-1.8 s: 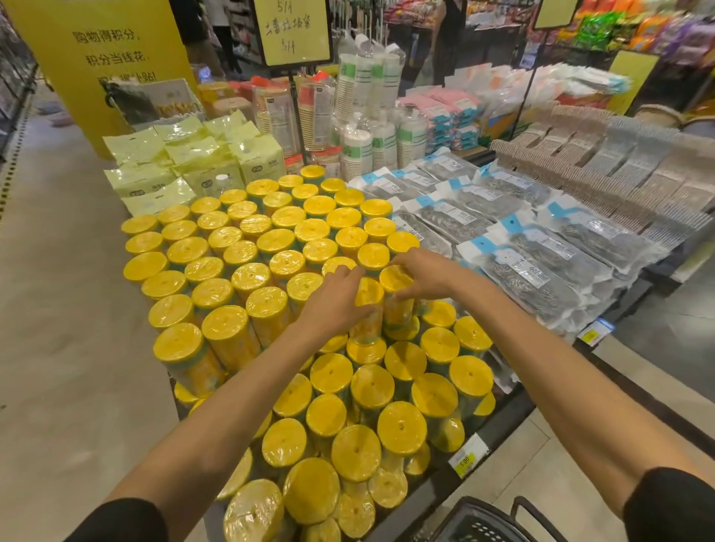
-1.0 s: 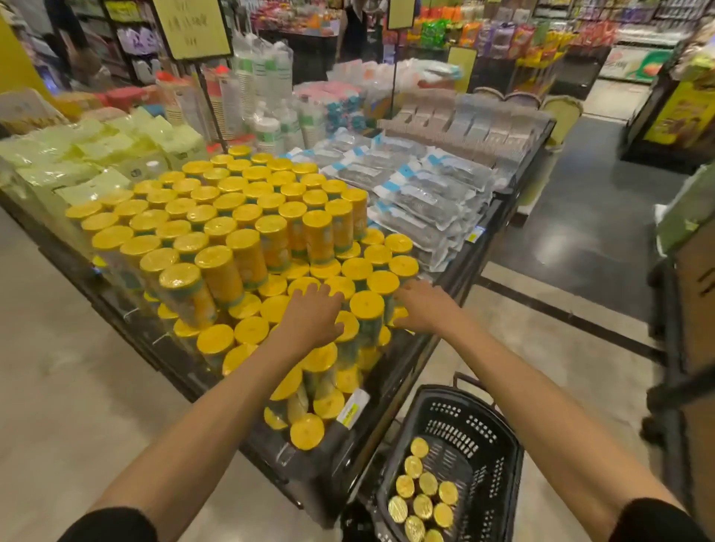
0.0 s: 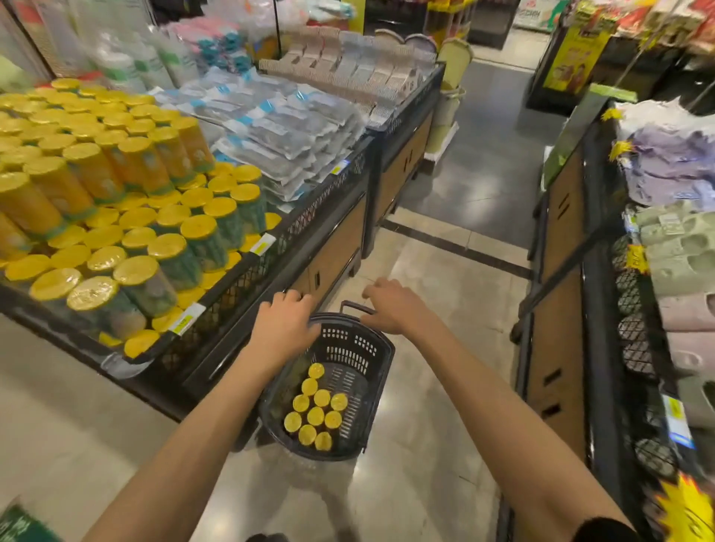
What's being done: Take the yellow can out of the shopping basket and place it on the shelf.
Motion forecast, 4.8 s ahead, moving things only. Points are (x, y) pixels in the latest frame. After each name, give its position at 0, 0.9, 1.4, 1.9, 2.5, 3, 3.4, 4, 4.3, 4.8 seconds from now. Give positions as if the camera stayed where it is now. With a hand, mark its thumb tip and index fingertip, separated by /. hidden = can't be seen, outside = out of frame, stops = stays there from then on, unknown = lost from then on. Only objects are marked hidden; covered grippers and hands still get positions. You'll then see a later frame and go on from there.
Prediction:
yellow-lidded orange can: (333, 420) (333, 420) (333, 420) (333, 420) (333, 420) (335, 412) (336, 413) (337, 400) (339, 381) (348, 350)
yellow-lidded orange can: (316, 371) (316, 371) (316, 371) (316, 371) (316, 371) (317, 372) (316, 373) (331, 354) (341, 330) (355, 275)
left hand: (320, 322)/(309, 302) (342, 311)/(325, 308) (344, 326)/(326, 334) (354, 355)/(344, 364) (345, 389)/(331, 393) (347, 392)/(329, 404) (347, 389)/(323, 404) (347, 378)/(335, 394) (351, 349)/(343, 369) (377, 294)/(344, 322)
right hand: (360, 314)/(366, 294) (372, 298)/(367, 285) (351, 296)/(340, 293) (345, 329)/(335, 324) (331, 368)/(321, 364) (325, 377)/(312, 365) (324, 377)/(312, 366) (334, 360)/(326, 345) (343, 338)/(336, 326) (362, 281)/(344, 266)

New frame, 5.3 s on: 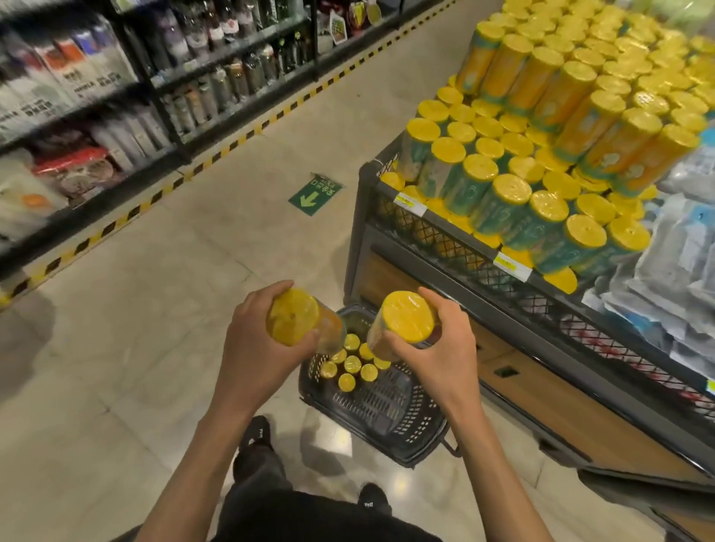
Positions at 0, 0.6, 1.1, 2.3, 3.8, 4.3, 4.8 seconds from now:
yellow-lidded orange can: (306, 321) (170, 162) (278, 75) (483, 68) (529, 108) stops
yellow-lidded orange can: (401, 324) (299, 227) (348, 149) (509, 106) (555, 118) stops
left hand: (320, 331)/(294, 280) (204, 194)/(200, 155) (289, 101)/(295, 70) (482, 67)/(511, 52) (536, 85)/(561, 59) (540, 73)/(550, 70) (505, 111)/(533, 105)
right hand: (386, 336)/(417, 292) (274, 224)/(315, 194) (328, 137)/(368, 120) (500, 78)/(543, 83) (551, 95)/(586, 82) (559, 93)/(589, 89) (518, 159)/(547, 168)

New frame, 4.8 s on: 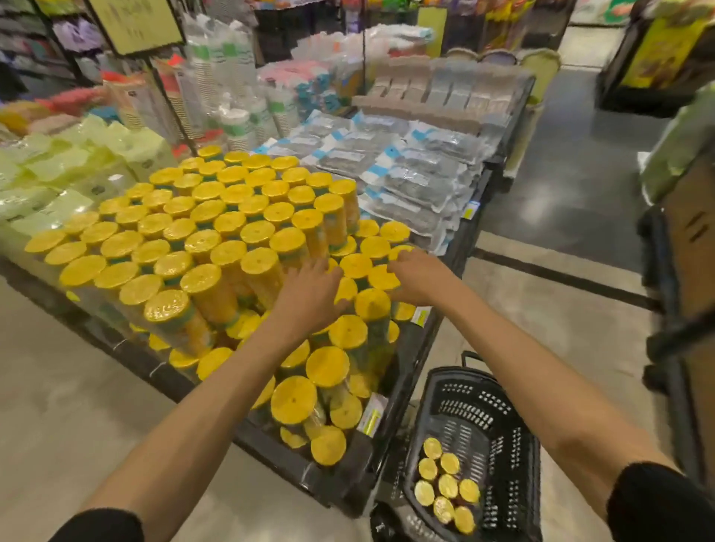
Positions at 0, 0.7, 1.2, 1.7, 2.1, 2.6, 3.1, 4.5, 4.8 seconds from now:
yellow-lidded orange can: (450, 463) (450, 463) (450, 463) (450, 463) (450, 463) (450, 463) (452, 466) (462, 455) (485, 451)
yellow-lidded orange can: (469, 491) (469, 491) (469, 491) (469, 491) (469, 491) (469, 491) (468, 493) (493, 484) (534, 474)
left hand: (347, 299)/(338, 273) (526, 401)/(507, 368) (571, 461)/(542, 431) (514, 466)/(497, 445) (474, 474)/(465, 459) (458, 471)/(453, 459) (457, 476)/(453, 454) (470, 468)/(455, 451) (506, 468)/(476, 451)
right hand: (389, 294)/(393, 273) (576, 413)/(578, 381) (618, 472)/(608, 440) (562, 481)/(560, 462) (506, 495)/(509, 481) (476, 498)/(479, 485) (464, 504)/(472, 483) (486, 495)/(501, 487) (527, 483)/(544, 460)

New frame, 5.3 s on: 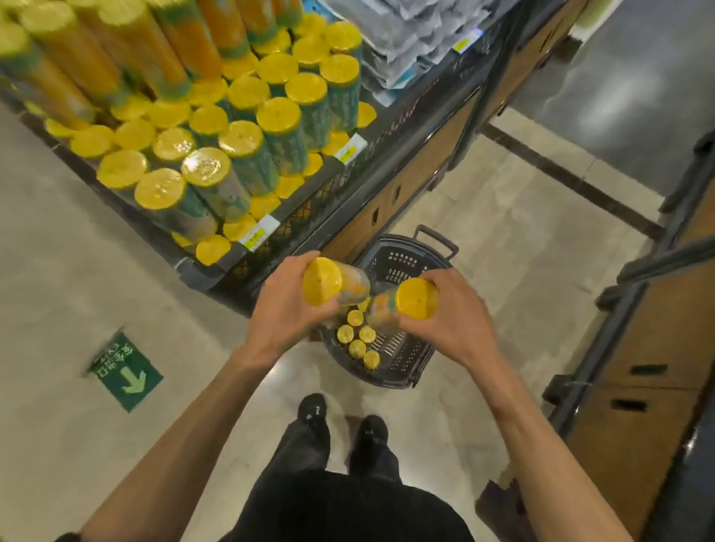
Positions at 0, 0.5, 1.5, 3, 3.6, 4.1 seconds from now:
yellow-lidded orange can: (334, 283) (101, 274) outside (16, 57) (14, 70) (12, 80)
yellow-lidded orange can: (404, 304) (285, 257) (125, 110) (136, 85) (138, 69) (138, 69)
left hand: (350, 297)/(322, 252) (162, 274)/(132, 223) (2, 122)/outside (63, 65)/(24, 33) (90, 60)/(80, 27) (217, 172)/(232, 134)
right hand: (388, 320)/(415, 280) (262, 273)/(286, 212) (45, 99)/(80, 62) (77, 59)/(64, 16) (165, 63)/(172, 25) (296, 208)/(324, 179)

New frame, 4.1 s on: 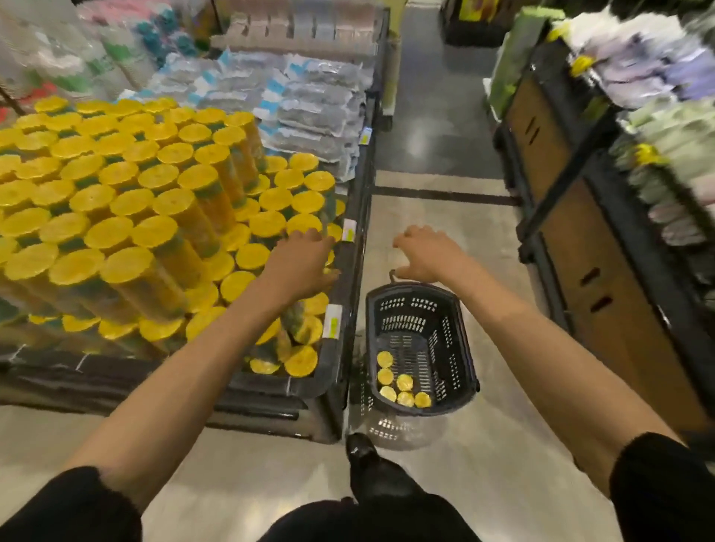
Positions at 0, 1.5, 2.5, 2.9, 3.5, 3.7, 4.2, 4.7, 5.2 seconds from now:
yellow-lidded orange can: (404, 382) (404, 382) (408, 383) (409, 384) (410, 387) (410, 387) (412, 386) (423, 361) (441, 318)
yellow-lidded orange can: (422, 400) (422, 400) (423, 401) (422, 403) (427, 403) (430, 403) (435, 399) (453, 369) (489, 316)
left hand: (338, 272)/(327, 244) (430, 358)/(422, 352) (410, 385)/(408, 378) (411, 385)/(410, 378) (418, 392)/(408, 379) (417, 393)/(408, 381) (418, 391)/(409, 379) (432, 364)/(415, 353) (456, 327)/(430, 313)
right hand: (396, 271)/(397, 244) (464, 366)/(463, 359) (425, 408)/(422, 396) (422, 413)/(419, 395) (422, 412)/(425, 396) (427, 411)/(429, 395) (434, 405)/(438, 396) (451, 380)/(457, 368) (493, 328)/(494, 303)

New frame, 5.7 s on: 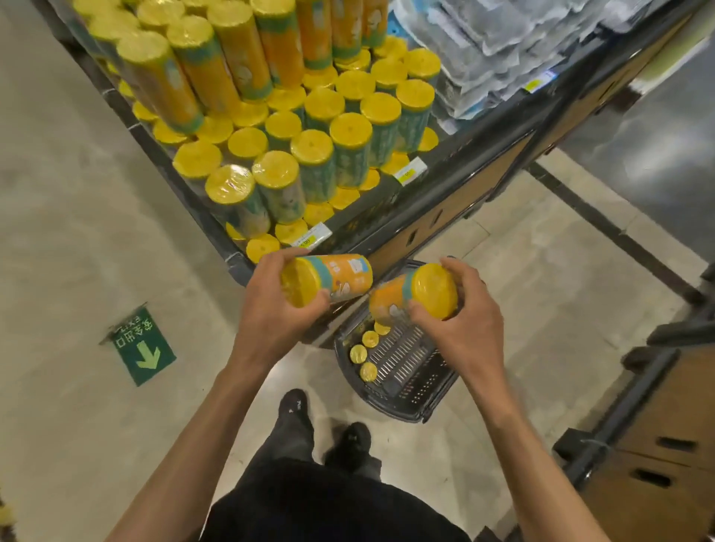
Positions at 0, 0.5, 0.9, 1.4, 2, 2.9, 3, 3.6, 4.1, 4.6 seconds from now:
yellow-lidded orange can: (327, 279) (218, 218) (187, 173) (191, 125) (201, 117) (210, 113) (210, 112) (200, 103) (200, 103) hidden
yellow-lidded orange can: (416, 294) (316, 215) (269, 154) (246, 97) (239, 87) (241, 87) (240, 88) (237, 79) (237, 79) hidden
left hand: (327, 290)/(306, 250) (183, 220)/(150, 168) (144, 157)/(103, 104) (173, 96)/(128, 42) (193, 88)/(157, 36) (201, 80)/(165, 35) (198, 80)/(165, 33) (237, 110)/(238, 80) (388, 215)/(399, 176) (567, 288)/(562, 251)
right hand: (410, 305)/(441, 259) (275, 219)/(313, 169) (218, 146)/(252, 94) (208, 85)/(221, 34) (207, 73)/(211, 30) (211, 72)/(214, 26) (210, 73)/(214, 26) (287, 131)/(311, 93) (447, 252)/(477, 223) (625, 341)/(651, 310)

